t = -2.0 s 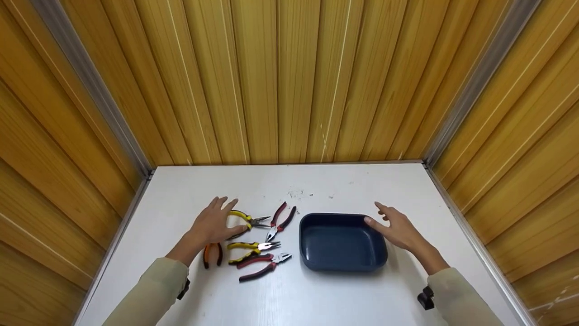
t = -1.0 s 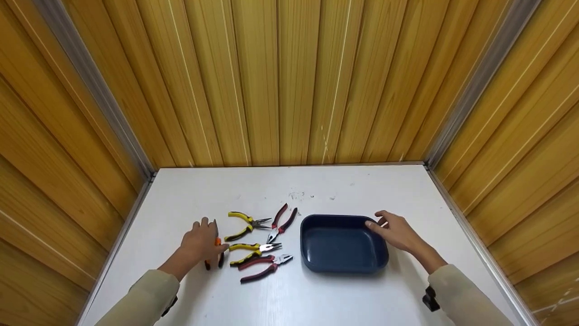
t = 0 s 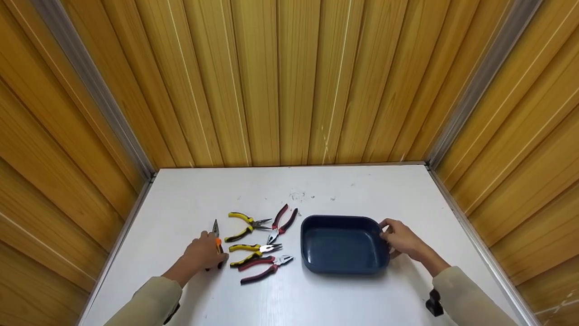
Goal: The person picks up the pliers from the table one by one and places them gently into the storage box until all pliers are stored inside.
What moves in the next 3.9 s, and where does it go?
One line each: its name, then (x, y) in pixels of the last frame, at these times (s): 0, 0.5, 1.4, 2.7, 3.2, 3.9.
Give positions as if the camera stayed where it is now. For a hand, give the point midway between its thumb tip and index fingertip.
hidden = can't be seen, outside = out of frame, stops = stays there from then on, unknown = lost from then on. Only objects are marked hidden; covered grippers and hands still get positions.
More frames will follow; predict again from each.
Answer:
orange-handled needle-nose pliers: (217, 244) (217, 243) (216, 243) (248, 216) (257, 215) (273, 214)
left hand: (225, 250) (224, 250) (221, 251) (255, 223) (265, 222) (280, 220)

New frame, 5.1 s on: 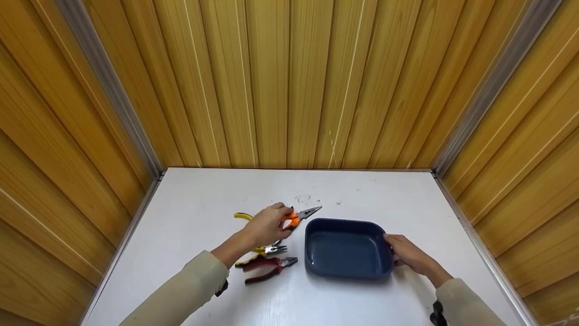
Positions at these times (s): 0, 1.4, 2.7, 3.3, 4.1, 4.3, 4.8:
orange-handled needle-nose pliers: (293, 219) (300, 225) (319, 229) (326, 231) (335, 239) (336, 240) (336, 246)
left hand: (298, 225) (305, 231) (323, 234) (331, 237) (340, 245) (340, 246) (341, 253)

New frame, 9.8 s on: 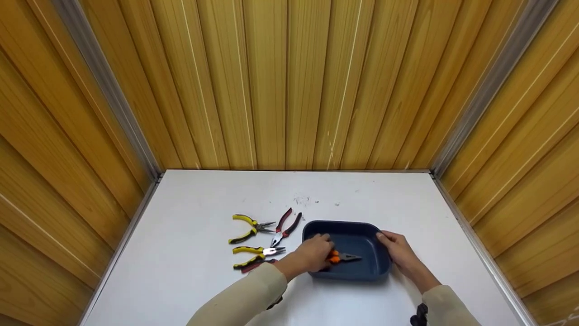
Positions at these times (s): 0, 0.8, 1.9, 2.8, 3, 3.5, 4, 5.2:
left hand: (336, 261) (339, 256) (323, 243) (301, 236) (295, 235) (278, 231) (263, 230) (255, 231)

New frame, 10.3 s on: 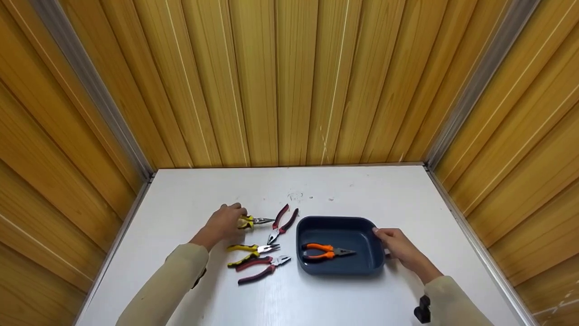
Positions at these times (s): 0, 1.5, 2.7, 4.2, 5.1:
yellow and black needle-nose pliers: (248, 222) (268, 222) (285, 220) (298, 224) (312, 222)
left hand: (251, 228) (270, 226) (288, 225) (299, 230) (313, 228)

